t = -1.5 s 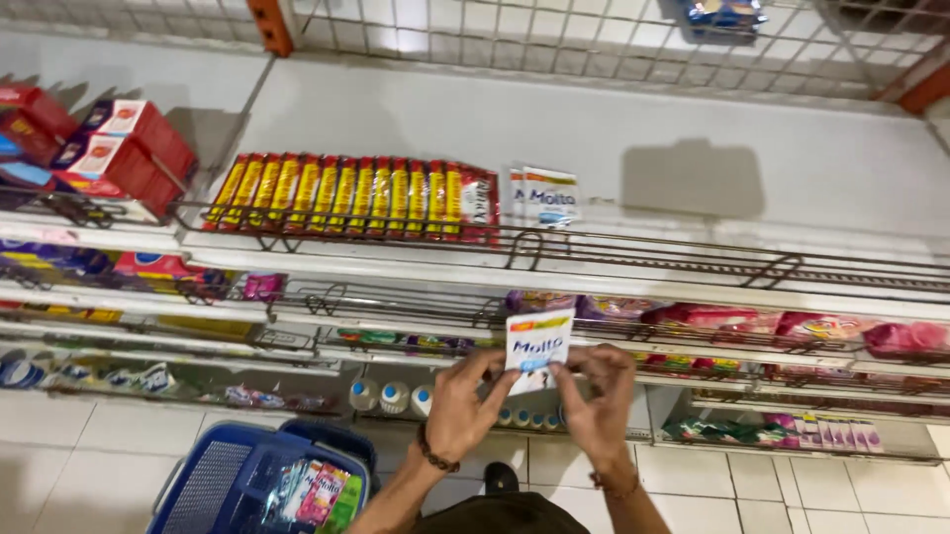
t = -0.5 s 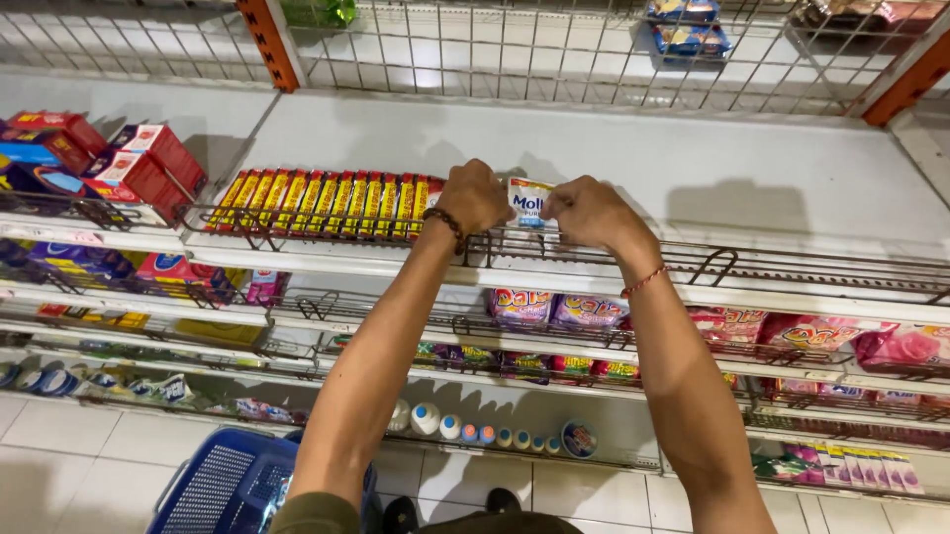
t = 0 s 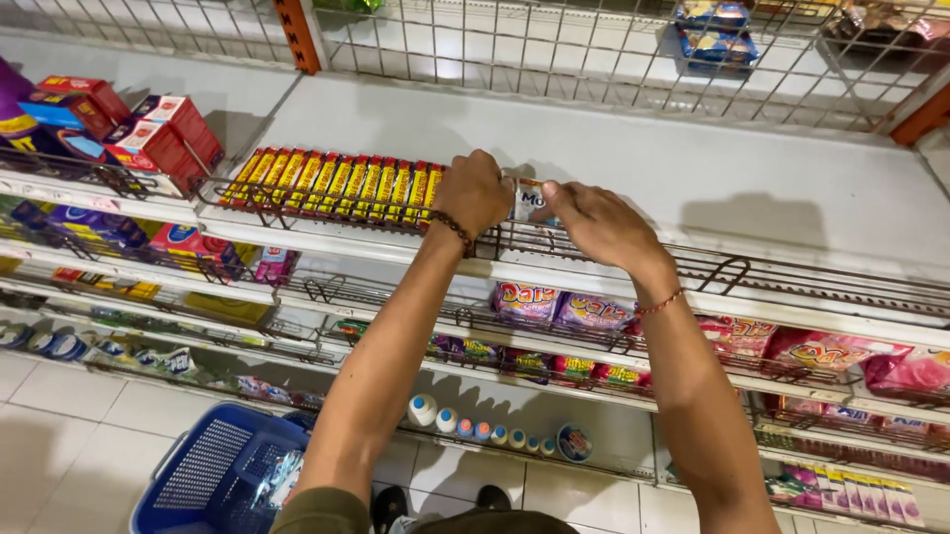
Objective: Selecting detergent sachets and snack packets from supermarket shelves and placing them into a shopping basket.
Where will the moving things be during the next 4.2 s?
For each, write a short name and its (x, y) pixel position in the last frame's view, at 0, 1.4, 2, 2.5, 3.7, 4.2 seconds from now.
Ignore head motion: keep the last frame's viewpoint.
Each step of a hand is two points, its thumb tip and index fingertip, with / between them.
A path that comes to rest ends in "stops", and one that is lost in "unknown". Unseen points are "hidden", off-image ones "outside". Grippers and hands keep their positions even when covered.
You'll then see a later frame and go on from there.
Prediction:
white Molto sachet: (534, 203) (539, 199) (555, 240) stops
left hand: (510, 181)/(494, 187) (511, 181)/(497, 190) (442, 368)/(448, 353) outside/(366, 510) (316, 518)/(306, 510) (301, 524)/(293, 517)
right hand: (545, 184)/(542, 217) (532, 191)/(536, 212) (487, 412)/(480, 381) outside/(359, 523) (334, 485)/(320, 471) (335, 491)/(327, 477)

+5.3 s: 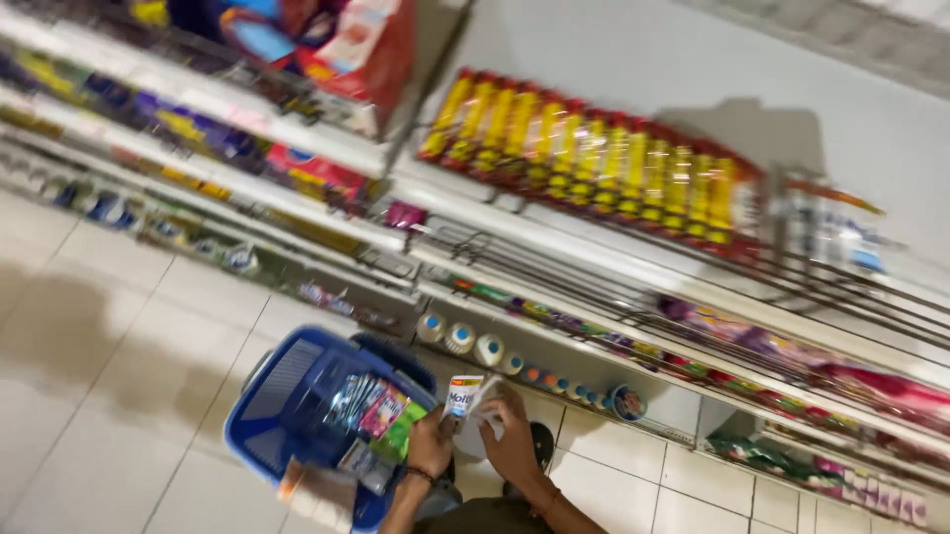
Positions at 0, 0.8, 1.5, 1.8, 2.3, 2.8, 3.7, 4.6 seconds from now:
white Molto sachet: (465, 398) (671, 394) (938, 243) (852, 239) (822, 245) (837, 244) (841, 248) (845, 279)
left hand: (452, 418)/(451, 416) (760, 471)/(752, 461) outside outside outside/(940, 296) outside outside (836, 533)/(852, 513)
right hand: (483, 422)/(483, 409) (756, 467)/(769, 457) outside outside outside outside outside outside

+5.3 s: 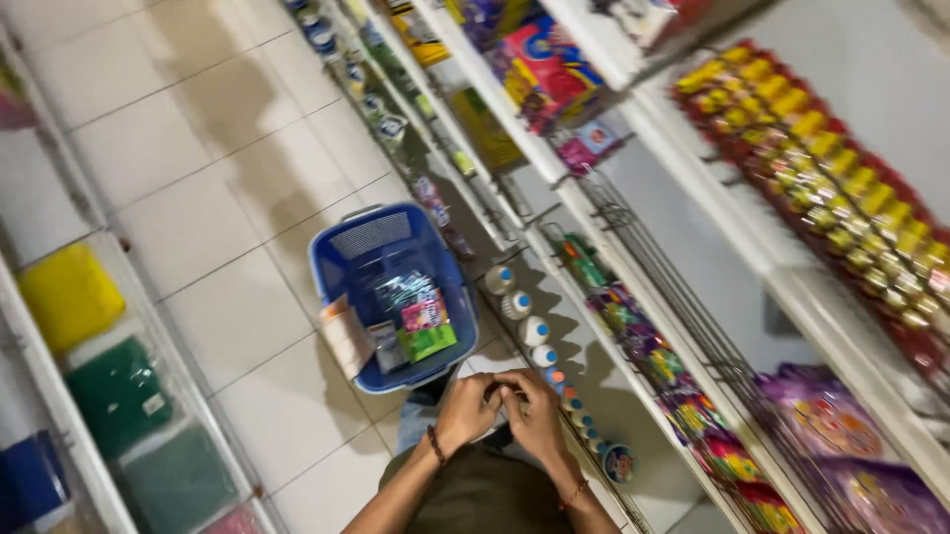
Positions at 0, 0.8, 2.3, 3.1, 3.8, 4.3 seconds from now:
blue Molto sachet: hidden hidden hidden (520, 321) (693, 448) outside
left hand: (501, 392)/(501, 383) (433, 342)/(432, 339) (406, 317)/(408, 284) (513, 312)/(511, 311) (680, 457)/(688, 433) outside
right hand: (504, 387)/(499, 376) (451, 328)/(447, 317) (426, 320)/(423, 313) (520, 336)/(559, 313) (673, 471)/(723, 470) outside

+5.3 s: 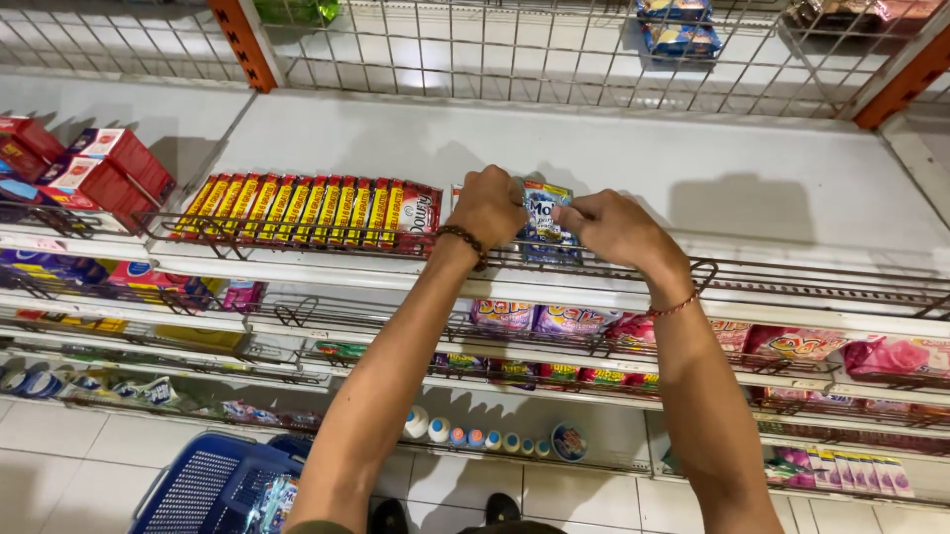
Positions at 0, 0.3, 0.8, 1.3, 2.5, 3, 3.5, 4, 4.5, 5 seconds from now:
left hand: (520, 214)/(520, 206) (507, 197)/(505, 194) (505, 199)/(497, 203) (507, 197)/(498, 205) (500, 168)/(500, 166) (418, 406)/(422, 402) (344, 512)/(349, 506) outside outside/(284, 529) outside/(288, 532)
right hand: (555, 210)/(576, 233) (552, 199)/(564, 219) (537, 212)/(537, 237) (536, 214)/(540, 224) (587, 200)/(574, 176) (451, 447)/(439, 437) outside/(345, 533) outside (308, 509)/(296, 503) (309, 496)/(304, 492)

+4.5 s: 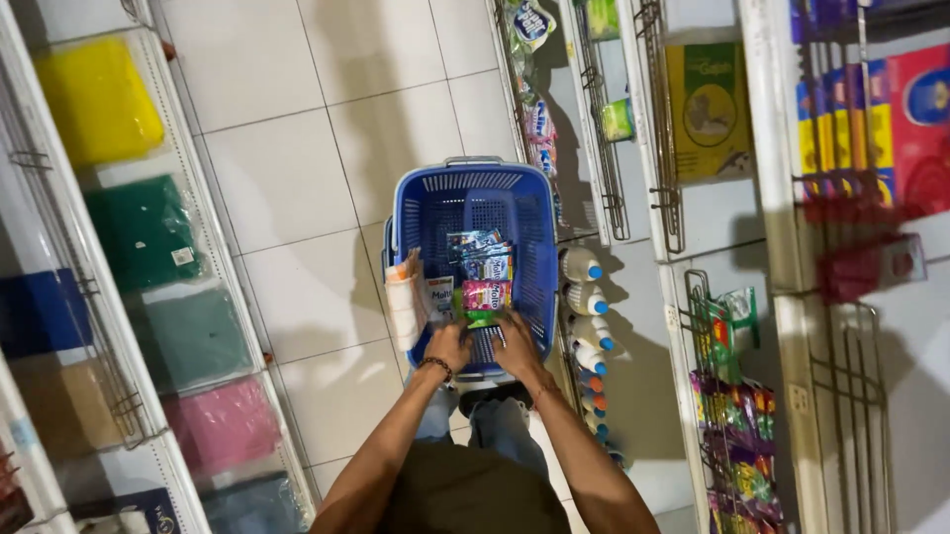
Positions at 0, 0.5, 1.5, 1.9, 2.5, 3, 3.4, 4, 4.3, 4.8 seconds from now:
blue Molto sachet: (487, 268) (487, 268) (474, 255) (477, 279) (513, 347) (634, 473) outside outside outside outside
left hand: (469, 339)/(471, 322) (462, 319)/(461, 302) (466, 322)/(465, 302) (463, 320)/(469, 295) (492, 339)/(505, 335) (625, 460)/(634, 452) outside outside outside outside
right hand: (495, 337)/(493, 315) (494, 298)/(493, 284) (490, 286)/(491, 255) (490, 303)/(489, 288) (518, 367)/(531, 339) (625, 482)/(677, 478) outside outside outside outside

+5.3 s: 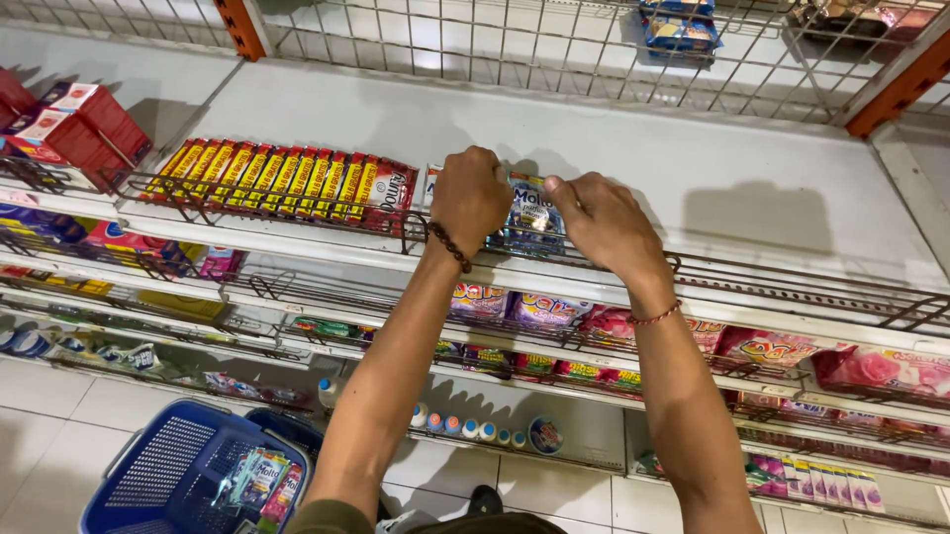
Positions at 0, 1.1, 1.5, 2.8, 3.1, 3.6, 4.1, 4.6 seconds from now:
left hand: (502, 167)/(498, 178) (505, 162)/(493, 175) (499, 141)/(499, 147) (266, 509)/(276, 495) outside/(213, 527) outside outside/(223, 532) outside
right hand: (551, 181)/(560, 207) (531, 203)/(528, 223) (551, 190)/(536, 180) (259, 513)/(259, 512) outside (235, 526)/(230, 518) (262, 503)/(253, 490) (258, 488)/(255, 478)

